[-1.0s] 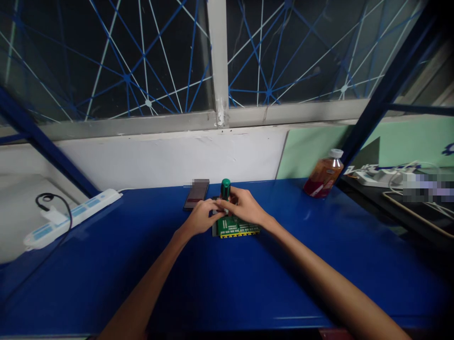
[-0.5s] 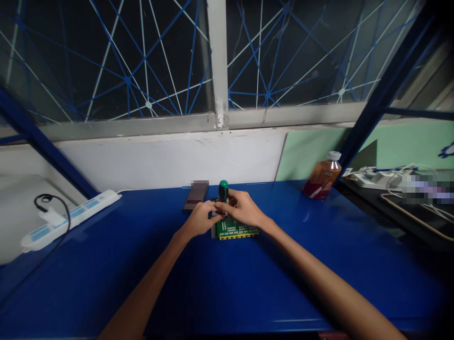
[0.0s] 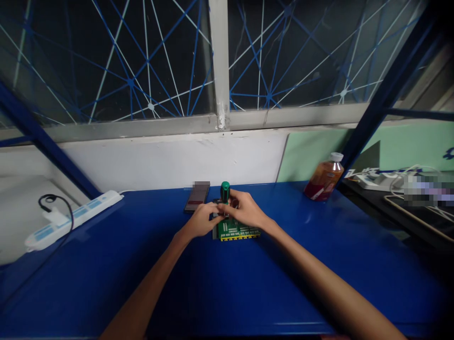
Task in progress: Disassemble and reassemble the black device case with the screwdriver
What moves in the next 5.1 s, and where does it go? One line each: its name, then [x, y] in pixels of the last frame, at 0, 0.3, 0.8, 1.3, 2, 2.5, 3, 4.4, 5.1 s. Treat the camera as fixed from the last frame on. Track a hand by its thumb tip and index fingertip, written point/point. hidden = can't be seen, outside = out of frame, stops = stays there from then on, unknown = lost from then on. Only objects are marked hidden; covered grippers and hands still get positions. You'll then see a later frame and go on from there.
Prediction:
green and black screwdriver: [225, 195] [225, 195] [228, 190] [268, 175] [285, 203] [280, 204] stops
green circuit board with yellow ports: [238, 230] [238, 230] [238, 230] [238, 230] [238, 230] [238, 230] [238, 230] [239, 229] [241, 220]
left hand: [224, 216]/[226, 220] [225, 217]/[228, 218] [225, 218]/[228, 218] [233, 217]/[236, 216] [272, 221]/[277, 220] [218, 217]/[221, 218] [221, 232]/[219, 222] [224, 244]/[219, 223] [222, 233]/[219, 213]
right hand: [223, 206]/[225, 206] [221, 204]/[225, 206] [223, 198]/[231, 203] [258, 184]/[267, 192] [279, 208]/[286, 211] [273, 208]/[285, 212] [269, 204]/[275, 195] [255, 239]/[258, 220] [258, 229]/[259, 210]

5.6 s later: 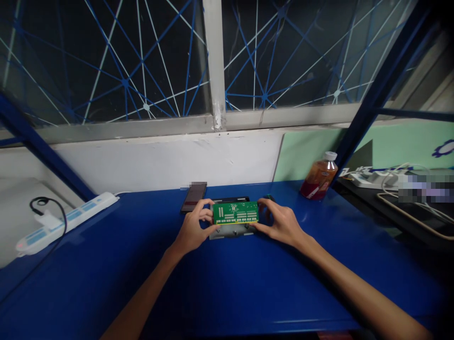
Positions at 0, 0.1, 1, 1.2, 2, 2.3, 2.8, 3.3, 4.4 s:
left hand: [219, 225]/[215, 206] [219, 225]/[214, 206] [218, 216]/[219, 211] [217, 214]/[216, 213] [214, 210]/[210, 223] [215, 210]/[213, 220] [214, 210]/[215, 211] [214, 208]/[216, 209] [215, 209]/[218, 213]
right hand: [255, 223]/[256, 204] [255, 222]/[257, 204] [255, 215]/[259, 212] [254, 216]/[259, 217] [256, 216]/[263, 225] [257, 213]/[258, 220] [257, 212]/[255, 218] [257, 212]/[255, 217] [256, 213]/[252, 211]

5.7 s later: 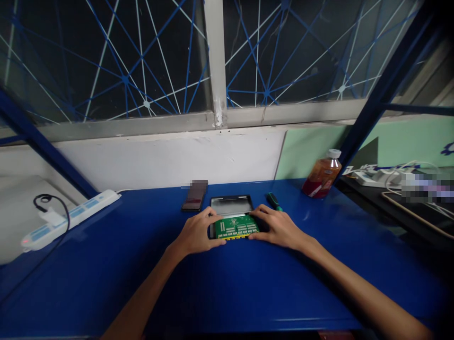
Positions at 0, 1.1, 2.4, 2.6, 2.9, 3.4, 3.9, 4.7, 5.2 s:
green and black screwdriver: [274, 202] [275, 204] [281, 192] [280, 192] [282, 189] [266, 186] [266, 186] [263, 187] [247, 194]
left hand: [225, 242]/[224, 220] [226, 238]/[225, 223] [228, 238]/[228, 216] [228, 239]/[228, 216] [231, 239]/[230, 218] [249, 225]/[247, 218] [243, 221]/[244, 224] [243, 220]/[243, 219] [239, 221]/[242, 222]
right hand: [251, 237]/[249, 215] [266, 206]/[266, 203] [282, 187]/[282, 186] [280, 188]/[280, 186] [281, 186]/[282, 185] [271, 178]/[273, 184] [270, 181]/[272, 185] [262, 187]/[268, 182] [245, 202]/[248, 188]

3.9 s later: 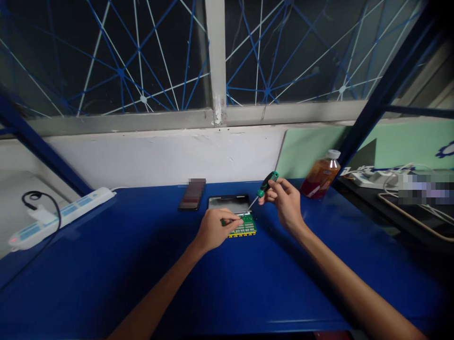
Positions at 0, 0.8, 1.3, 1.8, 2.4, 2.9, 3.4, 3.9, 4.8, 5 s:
green and black screwdriver: [266, 186] [263, 186] [245, 194] [242, 197] [242, 201] stops
right hand: [270, 181]/[271, 185] [262, 186]/[268, 182] [244, 202]/[247, 188] [241, 206]/[244, 192] [233, 207]/[236, 189] [233, 208]/[235, 189] [237, 209]/[235, 187] [240, 207]/[238, 182] [239, 211]/[236, 183] [239, 211]/[236, 183]

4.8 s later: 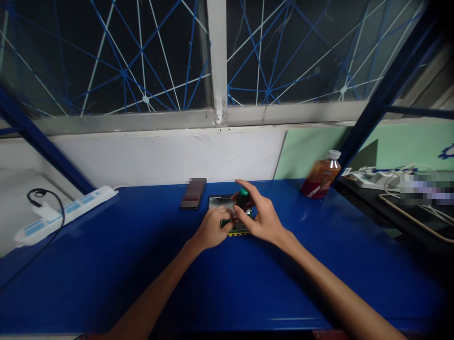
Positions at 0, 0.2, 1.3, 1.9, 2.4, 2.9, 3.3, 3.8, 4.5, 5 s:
green and black screwdriver: [242, 200] [242, 200] [241, 201] [240, 200] [240, 199] [274, 182] [269, 187] stops
left hand: [237, 221]/[239, 225] [236, 222]/[238, 225] [236, 221]/[238, 228] [235, 220]/[236, 227] [236, 219]/[236, 228] [246, 240]/[243, 220] [244, 235]/[244, 223] [244, 234]/[244, 223] [250, 231]/[248, 227] [248, 226]/[246, 230]
right hand: [239, 209]/[237, 181] [239, 209]/[236, 182] [239, 211]/[237, 182] [240, 211]/[236, 183] [240, 209]/[237, 184] [268, 187]/[273, 168] [268, 192]/[267, 175] [267, 192]/[266, 176] [265, 188]/[270, 170] [265, 190]/[270, 169]

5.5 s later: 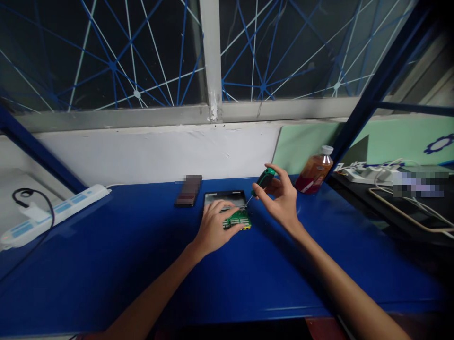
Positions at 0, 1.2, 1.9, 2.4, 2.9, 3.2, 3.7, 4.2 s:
green and black screwdriver: [263, 182] [252, 187] [243, 186] [245, 182] stops
right hand: [257, 187]/[265, 166] [247, 193]/[251, 171] [242, 192]/[241, 170] [241, 187]/[241, 165] [245, 190]/[247, 168] stops

